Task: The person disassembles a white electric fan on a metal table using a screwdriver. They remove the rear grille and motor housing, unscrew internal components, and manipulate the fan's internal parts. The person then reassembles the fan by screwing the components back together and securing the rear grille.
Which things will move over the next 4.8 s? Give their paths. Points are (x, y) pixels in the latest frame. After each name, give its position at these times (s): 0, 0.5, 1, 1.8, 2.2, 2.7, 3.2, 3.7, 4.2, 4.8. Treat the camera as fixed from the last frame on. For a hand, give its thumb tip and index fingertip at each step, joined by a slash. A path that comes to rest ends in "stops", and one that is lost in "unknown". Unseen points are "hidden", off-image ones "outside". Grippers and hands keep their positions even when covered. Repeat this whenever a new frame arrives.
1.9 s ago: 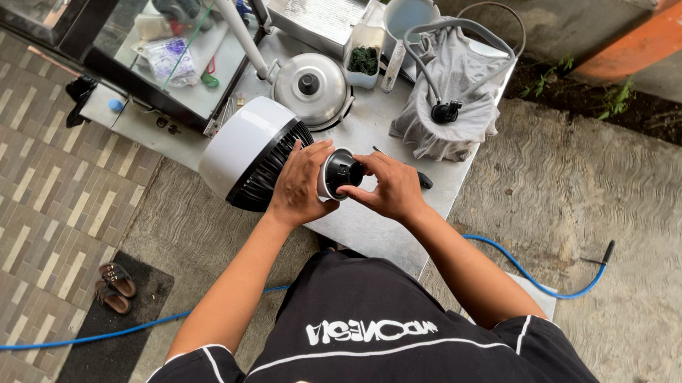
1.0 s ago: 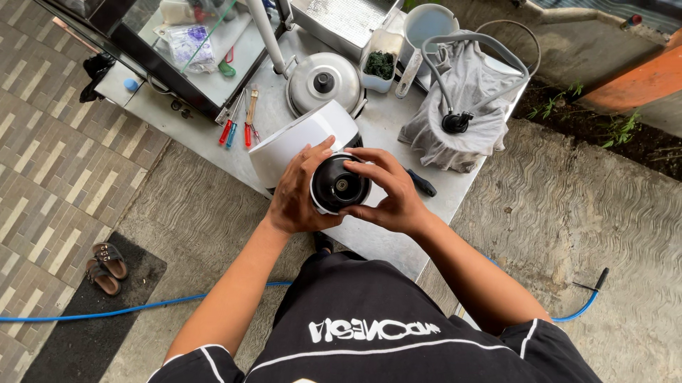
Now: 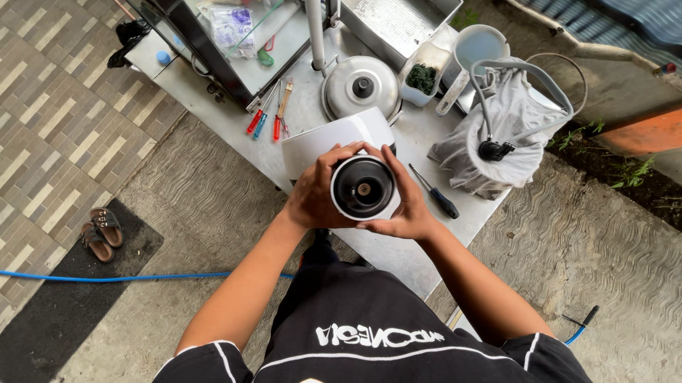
white and black electric fan: (343, 157) (345, 136) (363, 143) (388, 160) (390, 165) (393, 167) (397, 157) (396, 154) (393, 157) (389, 157)
screwdriver with dark blue handle: (435, 193) (435, 193) (435, 193) (435, 193) (435, 193) (435, 193) (435, 193) (435, 193) (435, 184) (444, 176)
left hand: (376, 215)/(349, 155) (371, 206)/(365, 140) (369, 207)/(405, 150) (402, 224)/(426, 178) (411, 232)/(431, 188) (411, 229)/(423, 184) (412, 221)/(413, 170) (406, 222)/(409, 169) (402, 219)/(406, 168) (411, 225)/(407, 167)
right hand: (359, 229)/(386, 146) (355, 212)/(398, 151) (356, 215)/(420, 177) (375, 241)/(433, 203) (397, 248)/(431, 203) (405, 237)/(428, 195) (392, 229)/(427, 184) (399, 226)/(418, 177) (436, 178)/(442, 176) (448, 194)/(459, 185)

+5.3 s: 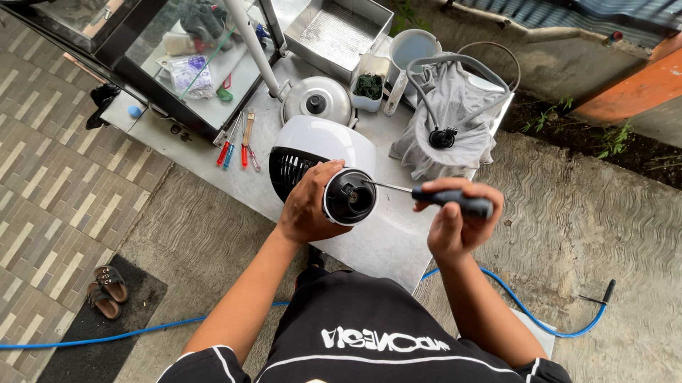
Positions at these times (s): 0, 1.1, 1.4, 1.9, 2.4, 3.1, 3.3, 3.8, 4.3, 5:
white and black electric fan: (323, 164) (319, 167) (320, 165) (326, 157) (315, 166) (312, 178) (311, 177) (314, 176) (318, 178) (320, 178)
screwdriver with dark blue handle: (428, 195) (402, 216) (405, 216) (403, 237) (354, 260) (331, 285) (334, 279) (346, 283) (362, 281) (371, 281)
left hand: (357, 210)/(339, 171) (356, 219)/(340, 173) (368, 227)/(344, 169) (366, 213)/(352, 174) (340, 229)/(333, 187) (331, 236)/(325, 202) (335, 237)/(330, 201) (337, 238)/(333, 204) (342, 244)/(342, 213) (345, 247)/(347, 219)
right hand: (452, 207)/(469, 188) (395, 221)/(418, 207) (396, 220)/(413, 206) (407, 255)/(395, 239) (343, 276)/(361, 253) (321, 307)/(329, 282) (310, 299)/(345, 284) (335, 311)/(355, 307) (354, 300)/(373, 311) (362, 293)/(362, 290)

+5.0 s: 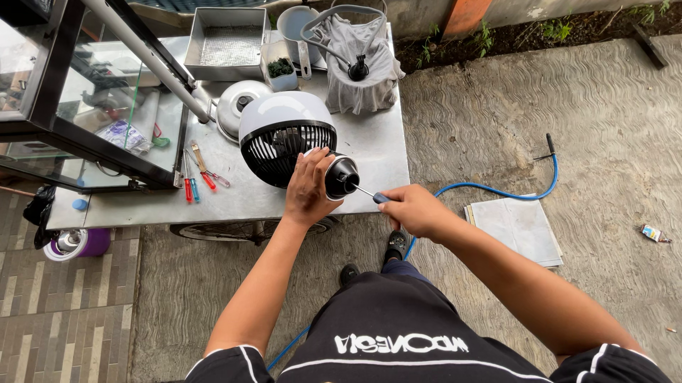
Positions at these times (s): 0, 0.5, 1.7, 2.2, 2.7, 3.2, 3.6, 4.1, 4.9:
right hand: (379, 206)/(378, 210) (391, 215)/(379, 187) (385, 195)/(382, 211) (390, 211)/(386, 182) (393, 208)/(385, 196) (388, 203)/(397, 207) (386, 200)/(395, 177) (388, 206)/(387, 183) (392, 188)/(397, 197)

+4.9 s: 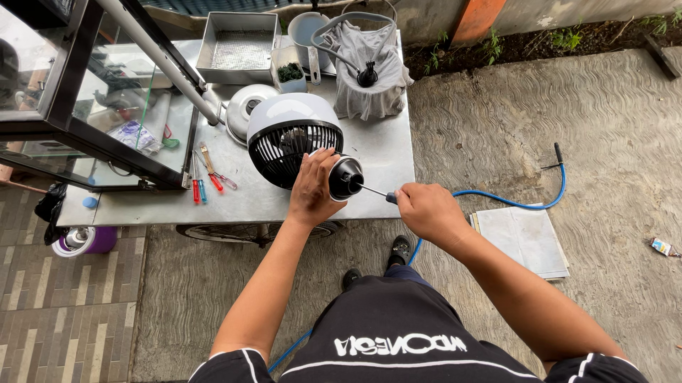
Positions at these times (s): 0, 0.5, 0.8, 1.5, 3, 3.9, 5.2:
screwdriver with dark blue handle: (391, 197) (389, 196) (390, 193) (392, 193) (366, 153) (371, 154) (382, 130)
left hand: (347, 197)/(337, 158) (345, 196)/(334, 156) (346, 194)/(337, 156) (347, 195)/(337, 156) (340, 179)/(317, 142) (341, 176)/(320, 140) (347, 164)/(322, 132)
right hand: (398, 193)/(403, 203) (397, 188)/(403, 199) (397, 201)/(390, 192) (387, 196)/(396, 171) (371, 160)/(386, 134) (381, 160)/(396, 139) (394, 135)/(403, 108)

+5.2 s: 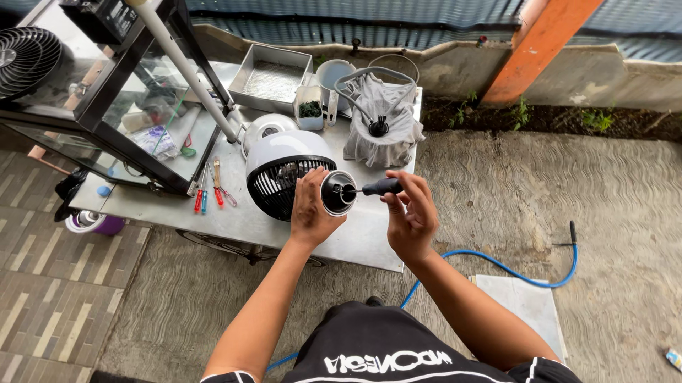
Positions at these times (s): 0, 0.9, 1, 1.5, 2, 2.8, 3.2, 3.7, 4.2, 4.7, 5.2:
screwdriver with dark blue handle: (374, 188) (385, 185) (384, 187) (387, 179) (385, 180) (382, 178) (383, 184) (380, 177) (382, 174) (382, 183) (383, 181)
right hand: (385, 195)/(397, 173) (406, 193)/(413, 169) (385, 190)/(404, 164) (397, 186)/(415, 156) (395, 188)/(412, 160) (383, 193)/(414, 158) (371, 188)/(409, 152) (369, 185)/(387, 154) (380, 181)/(407, 148) (372, 188)/(402, 147) (374, 185)/(389, 151)

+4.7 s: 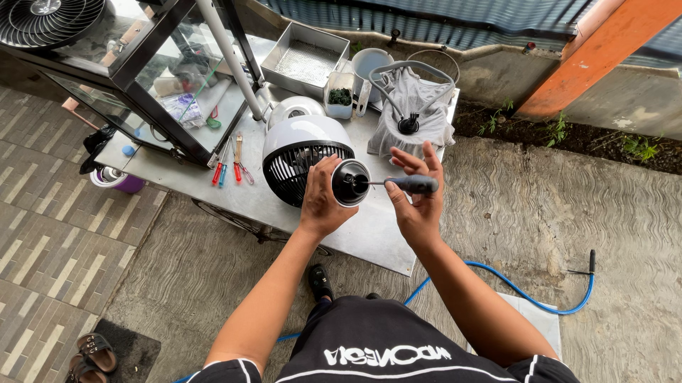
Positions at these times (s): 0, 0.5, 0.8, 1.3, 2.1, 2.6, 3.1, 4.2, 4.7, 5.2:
white and black electric fan: (311, 162) (310, 161) (311, 161) (311, 160) (312, 157) (311, 158) (311, 157) (316, 159) (339, 166) (352, 177)
screwdriver with dark blue handle: (399, 183) (401, 180) (403, 181) (402, 176) (402, 168) (400, 169) (398, 178) (443, 180) (457, 186) (459, 189)
small metal screw: hidden hidden hidden hidden hidden hidden hidden (383, 171) (402, 177) (405, 182)
left hand: (356, 201)/(339, 162) (356, 200)/(338, 160) (357, 199)/(338, 160) (356, 199)/(338, 159) (357, 196)/(339, 157) (356, 196)/(338, 156) (358, 196)/(339, 157) (376, 212)/(349, 159) (380, 236)/(394, 198) (380, 231)/(399, 224)
right hand: (388, 186)/(426, 149) (390, 183)/(412, 150) (387, 185)/(411, 156) (393, 181)/(419, 147) (395, 175)/(419, 140) (385, 176)/(409, 143) (374, 182)/(392, 153) (421, 175)/(420, 172) (446, 180)/(443, 176) (449, 183)/(445, 181)

